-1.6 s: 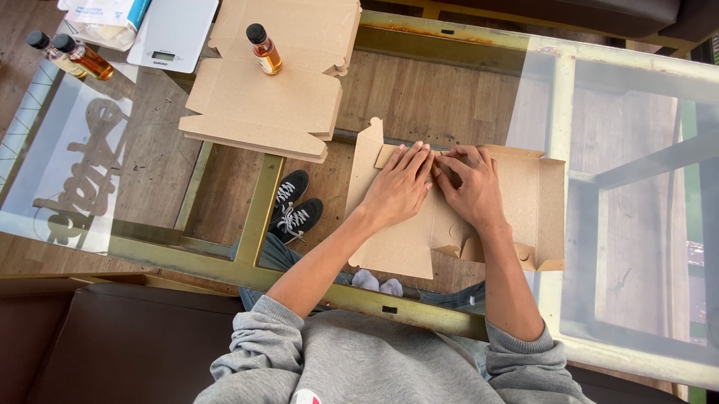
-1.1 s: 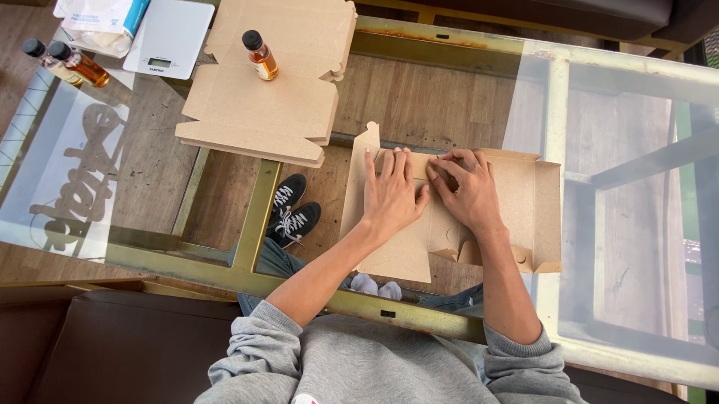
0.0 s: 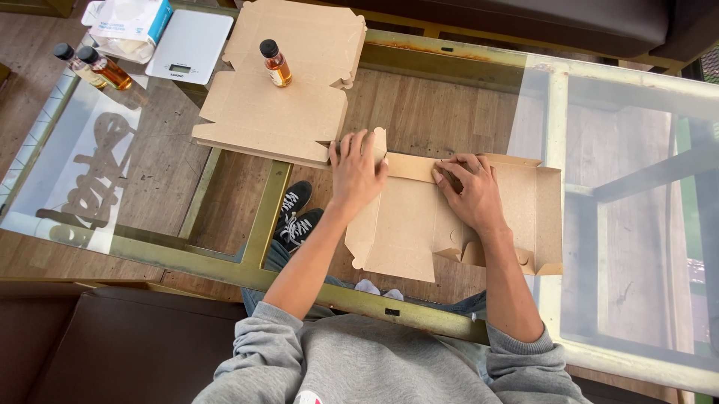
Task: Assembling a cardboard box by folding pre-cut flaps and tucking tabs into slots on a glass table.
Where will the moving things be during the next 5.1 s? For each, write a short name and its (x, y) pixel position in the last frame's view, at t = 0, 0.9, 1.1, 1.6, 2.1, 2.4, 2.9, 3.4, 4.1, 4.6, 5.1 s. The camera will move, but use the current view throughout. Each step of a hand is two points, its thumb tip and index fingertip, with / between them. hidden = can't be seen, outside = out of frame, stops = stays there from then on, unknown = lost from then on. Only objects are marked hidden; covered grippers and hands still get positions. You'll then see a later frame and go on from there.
partly folded brown cardboard box: (449, 215) (454, 215) (455, 215) (457, 211) (460, 211) (460, 211) (459, 217) (462, 242) (522, 259) (510, 348) (447, 283)
left hand: (382, 164)/(372, 137) (383, 167)/(382, 127) (381, 166)/(388, 136) (377, 159)/(380, 159) (380, 159)/(382, 156) (389, 161)/(389, 133) (382, 156)/(384, 154) (402, 181)/(403, 190) (445, 286)/(467, 212) (431, 257)/(426, 219) (338, 292)/(346, 280)
right hand: (437, 177)/(438, 166) (432, 178)/(433, 163) (432, 178)/(432, 163) (435, 176)/(434, 163) (436, 175)/(435, 163) (436, 175)/(437, 165) (531, 242)/(525, 239) (435, 327)/(471, 290) (602, 355)/(584, 342) outside (576, 314)/(552, 308)

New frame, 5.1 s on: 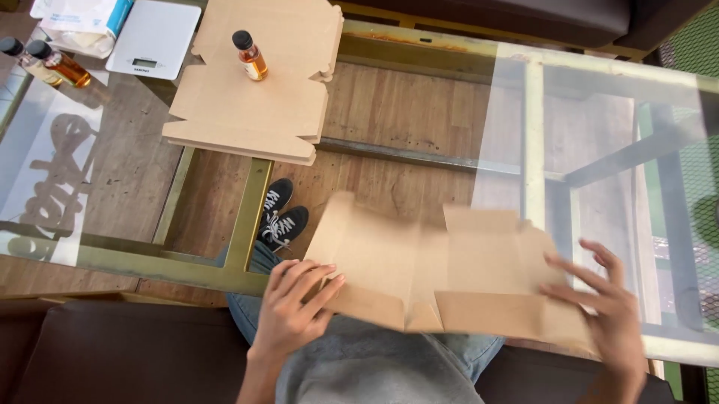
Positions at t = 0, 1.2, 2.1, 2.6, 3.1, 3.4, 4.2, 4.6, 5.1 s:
partly folded brown cardboard box: (440, 275) (409, 218) (406, 214) (405, 210) (405, 211) (407, 218) (412, 213) (409, 213) (406, 213)
left hand: (332, 292)/(340, 279) (303, 343)/(306, 340) (310, 316)/(312, 308) (324, 345)/(326, 334) (372, 331)/(371, 305) (361, 289)/(368, 284) (384, 275)/(381, 257) (423, 321)/(413, 312) (441, 298)/(431, 289)
right hand: (564, 297)/(542, 293) (473, 292)/(474, 281) (436, 287)/(442, 261) (439, 276)/(445, 257) (439, 252)/(441, 247) (444, 254)/(445, 255) (466, 174)/(463, 169) (457, 164)/(458, 156) (453, 167)/(455, 155)

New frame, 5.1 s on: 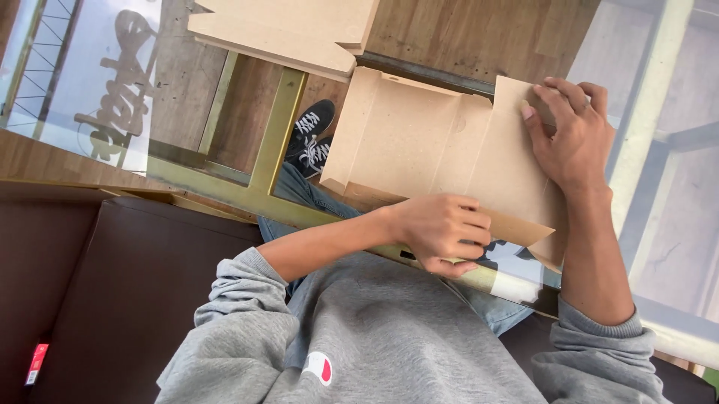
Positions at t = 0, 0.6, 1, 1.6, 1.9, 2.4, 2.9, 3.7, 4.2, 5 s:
left hand: (476, 263)/(466, 251) (504, 119)/(511, 99) (490, 112)/(495, 106) (488, 113)/(489, 107) (487, 121)/(488, 108) (485, 112)/(485, 105) (480, 103)/(479, 102) (471, 109)/(483, 97) (480, 113)/(481, 99) (485, 125)/(493, 118)
right hand: (529, 105)/(537, 89) (528, 102)/(538, 87) (531, 97)/(548, 77) (544, 98)/(563, 79) (547, 98)/(560, 85) (552, 98)/(564, 88) (550, 108)/(553, 109) (524, 112)/(533, 119) (511, 123)/(530, 105) (511, 120)/(516, 116)

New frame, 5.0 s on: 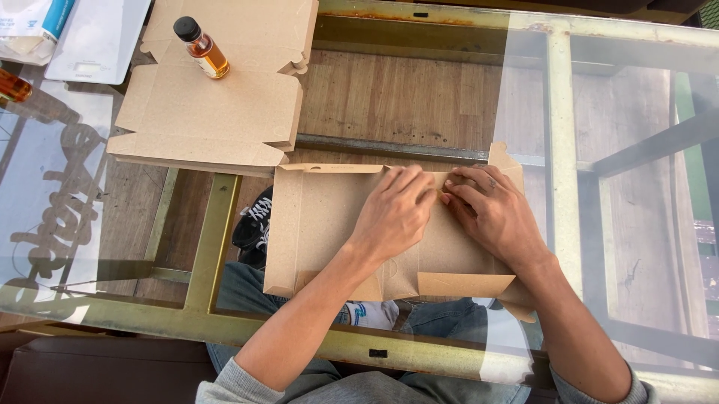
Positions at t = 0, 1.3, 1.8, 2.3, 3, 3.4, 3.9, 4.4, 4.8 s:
partly folded brown cardboard box: (399, 232) (401, 231) (404, 227) (406, 223) (386, 213) (378, 211) stops
left hand: (424, 203)/(430, 195) (441, 219)/(443, 193) (447, 208)/(450, 185) (448, 206)/(446, 187) (424, 202)/(436, 179) (418, 188)/(418, 177) (418, 186)/(417, 178) (420, 188)/(421, 179) (434, 212)/(432, 166)
right hand: (447, 195)/(451, 190) (459, 190)/(470, 180) (461, 182)/(461, 171) (465, 178)/(469, 170) (454, 175)/(457, 165) (432, 171)/(431, 159) (436, 176)/(432, 165) (437, 174)/(423, 160) (442, 171)/(439, 161)

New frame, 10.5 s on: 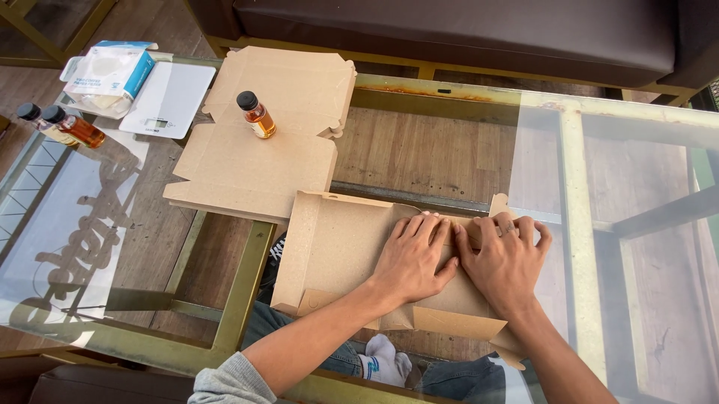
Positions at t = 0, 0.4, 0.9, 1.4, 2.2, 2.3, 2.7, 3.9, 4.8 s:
left hand: (453, 262)/(445, 223) (454, 263)/(448, 222) (457, 266)/(447, 226) (456, 266)/(444, 227) (453, 266)/(445, 220) (453, 267)/(446, 220) (454, 267)/(451, 220) (447, 255)/(439, 254) (447, 255)/(442, 248)
right hand: (466, 227)/(477, 224) (464, 227)/(480, 224) (463, 230)/(472, 229) (461, 236)/(452, 222) (460, 230)/(467, 228) (461, 231)/(469, 228) (464, 233)/(465, 219) (459, 253)/(433, 224) (462, 247)/(440, 224)

